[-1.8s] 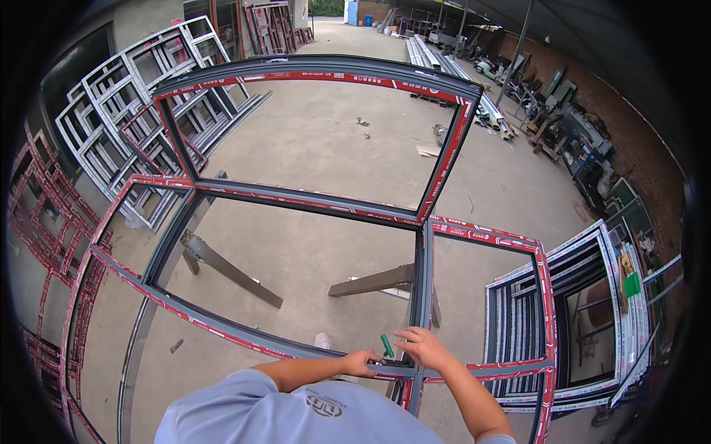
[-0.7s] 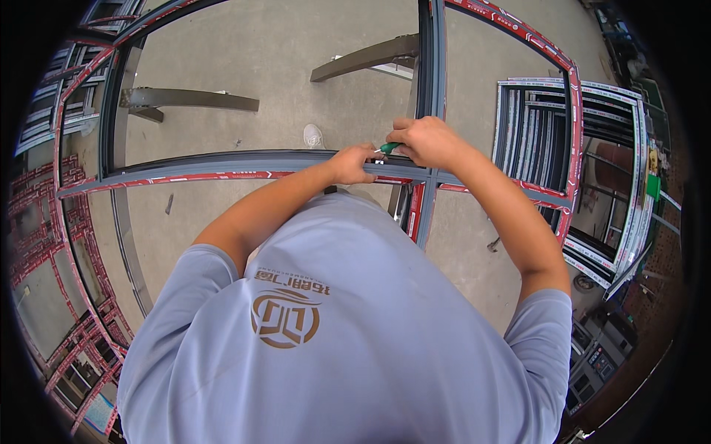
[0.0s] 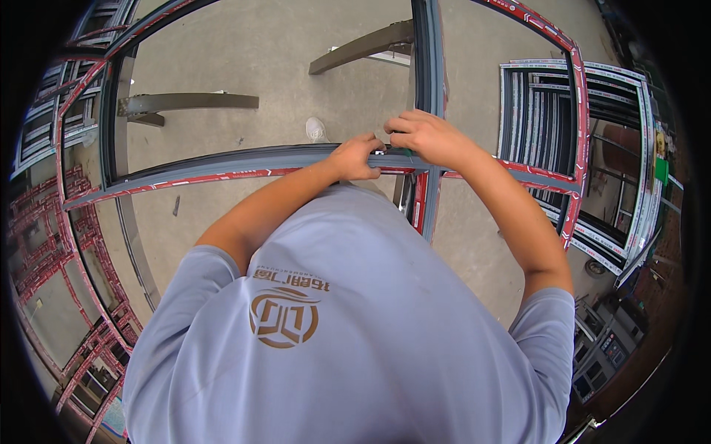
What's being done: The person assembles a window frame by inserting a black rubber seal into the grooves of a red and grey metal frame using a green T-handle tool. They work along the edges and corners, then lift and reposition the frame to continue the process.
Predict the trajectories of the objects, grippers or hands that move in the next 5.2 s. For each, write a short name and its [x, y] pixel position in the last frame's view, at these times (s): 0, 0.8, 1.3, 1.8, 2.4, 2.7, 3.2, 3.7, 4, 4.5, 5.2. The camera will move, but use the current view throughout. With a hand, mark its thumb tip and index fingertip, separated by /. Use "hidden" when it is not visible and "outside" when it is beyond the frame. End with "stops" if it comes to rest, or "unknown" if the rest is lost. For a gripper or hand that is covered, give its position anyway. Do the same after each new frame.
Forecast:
green T-handle hex key: [400, 150] [526, 183] [476, 168] [469, 167] [469, 166] [470, 168] [470, 168] [470, 168] hidden hidden hidden
red and grey hinged window sash: [82, 52] [82, 52] [82, 52] [82, 52] [82, 52] [82, 52] hidden hidden [89, 64] [139, 149] [201, 122]
left hand: [377, 173]/[382, 152] [373, 173]/[374, 154] [371, 173]/[373, 153] [366, 174]/[366, 152] [358, 170]/[357, 144] outside unknown
right hand: [409, 144]/[399, 145] [522, 181]/[520, 175] [469, 172]/[477, 173] [461, 171]/[468, 178] [468, 172]/[489, 182] [489, 168]/[518, 172] [491, 167]/[512, 165] [596, 38]/[589, 20] unknown

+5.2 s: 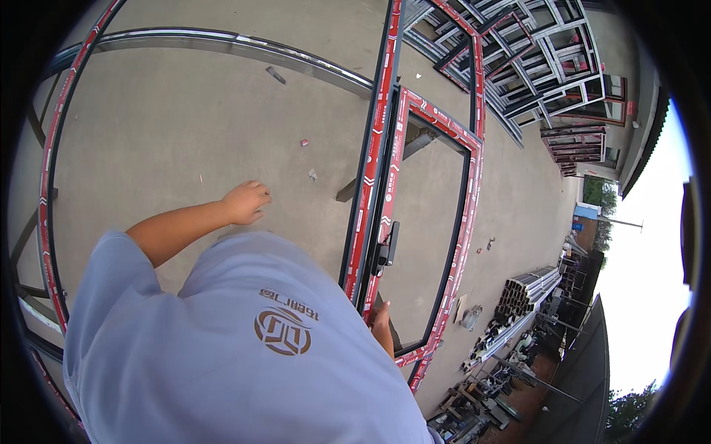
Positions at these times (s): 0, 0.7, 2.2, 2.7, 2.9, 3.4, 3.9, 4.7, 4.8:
red and grey hinged window sash: [383, 228] [391, 196] [399, 191] [399, 198] [399, 204] [397, 209] [366, 244] stops
left hand: [261, 216]/[268, 204] [378, 155]/[382, 133] [390, 149]/[393, 136] [387, 153]/[395, 119] [388, 154]/[397, 117] [377, 143]/[383, 112] [366, 154]/[390, 143] [347, 236]/[375, 242] [344, 245]/[371, 251]
right hand: [389, 301]/[366, 309] [411, 198]/[387, 212] [402, 199]/[393, 212] [403, 201]/[392, 213] [403, 202]/[394, 215] [401, 200]/[394, 215] [339, 198]/[353, 193] [281, 297]/[282, 301] [285, 305]/[287, 308]

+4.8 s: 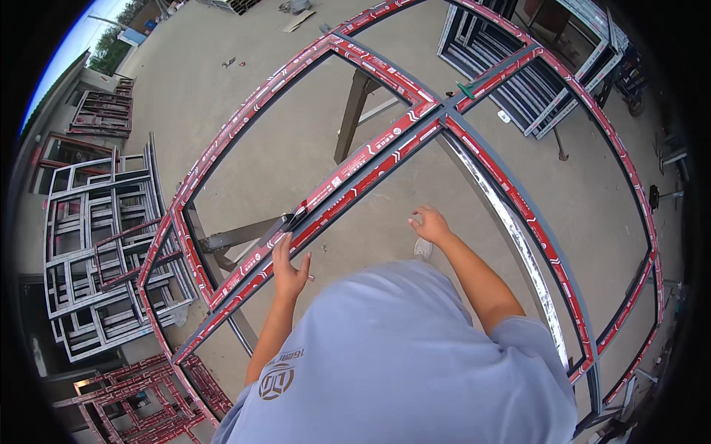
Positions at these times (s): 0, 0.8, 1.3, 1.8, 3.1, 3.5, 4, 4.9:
red and grey hinged window sash: [308, 208] [319, 173] [319, 171] [321, 174] [324, 170] [323, 169] [320, 169] [316, 170]
left hand: [306, 254]/[289, 232] [319, 195]/[312, 155] [328, 198]/[315, 172] [330, 197]/[316, 175] [328, 195]/[315, 174] [325, 197]/[312, 172] [323, 196]/[320, 174] [317, 196]/[316, 171]
right hand: [409, 222]/[413, 215] [407, 159]/[416, 143] [395, 138]/[405, 127] [396, 137]/[406, 129] [397, 136]/[404, 129] [400, 138]/[423, 121] stops

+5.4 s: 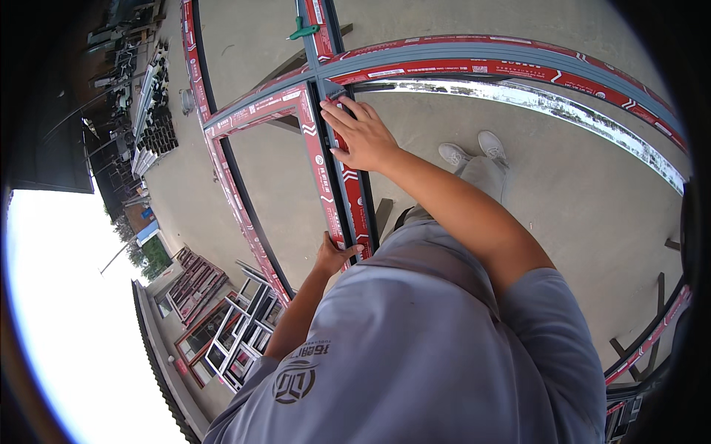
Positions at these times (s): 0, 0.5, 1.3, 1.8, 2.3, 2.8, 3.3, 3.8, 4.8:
green T-handle hex key: [303, 31] [303, 31] [303, 31] [303, 31] [313, 31] [310, 21] [267, 130] [281, 154] [292, 154]
red and grey hinged window sash: [337, 233] [254, 265] [135, 276] [129, 281] [122, 288] [190, 339] stops
left hand: [362, 249]/[336, 237] [267, 296]/[262, 285] [142, 293]/[148, 291] unknown
right hand: [336, 150]/[326, 112] [351, 143]/[338, 108] [369, 137]/[351, 100] [370, 134]/[353, 100] [345, 39]/[334, 15] [322, 19]/[316, 11] [283, 114]/[287, 109] [295, 137]/[300, 132] [317, 142]/[304, 135]

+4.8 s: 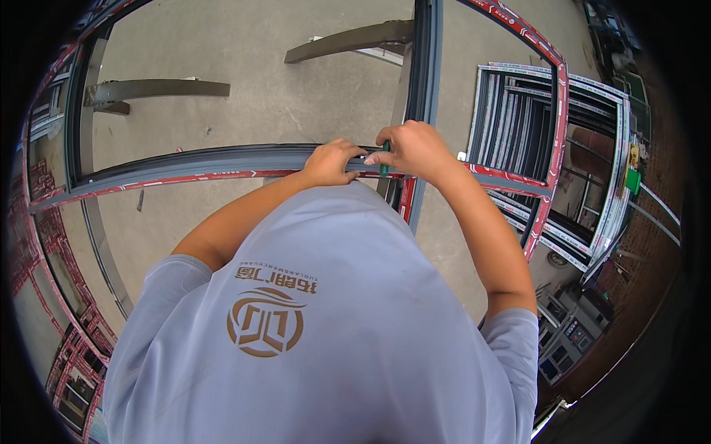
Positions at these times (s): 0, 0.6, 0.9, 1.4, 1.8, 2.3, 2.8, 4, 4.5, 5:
green T-handle hex key: [384, 157] [384, 146] [383, 153] [388, 151] [381, 158] [381, 142] [376, 147] [379, 156] [385, 151] [380, 147]
right hand: [380, 169]/[383, 139] [379, 128]/[392, 142] [396, 158]/[380, 140] [384, 134]/[373, 109] [395, 158]/[388, 142] [386, 139]/[372, 119] [377, 156]/[380, 134] [389, 162]/[399, 144] [373, 128]/[374, 118] [395, 151]/[388, 143]

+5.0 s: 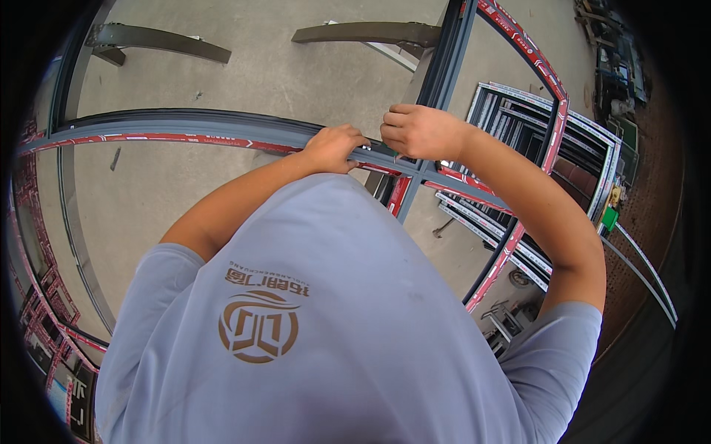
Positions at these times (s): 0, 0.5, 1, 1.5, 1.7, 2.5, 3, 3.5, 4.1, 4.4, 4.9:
green T-handle hex key: [389, 141] [386, 136] [387, 143] [389, 150] [389, 153] [396, 162] [377, 107] [256, 106] [133, 91] [100, 114] [83, 97]
left hand: [355, 166]/[366, 146] [354, 166]/[365, 146] [356, 165]/[363, 147] [357, 166]/[368, 149] [357, 166]/[367, 149] [356, 166]/[366, 149] [321, 148]/[326, 118] [212, 119]/[219, 115] [111, 126]/[122, 121] [86, 151]/[95, 146] [73, 127]/[78, 121]
right hand: [401, 147]/[396, 138] [380, 145]/[376, 114] [399, 149]/[387, 149] [395, 146]/[390, 145] [380, 148]/[393, 148] [382, 157]/[389, 148] [349, 108]/[358, 116] [275, 98]/[280, 55] [144, 45]/[139, 52] [126, 26]/[99, 66] [80, 106]/[88, 99]

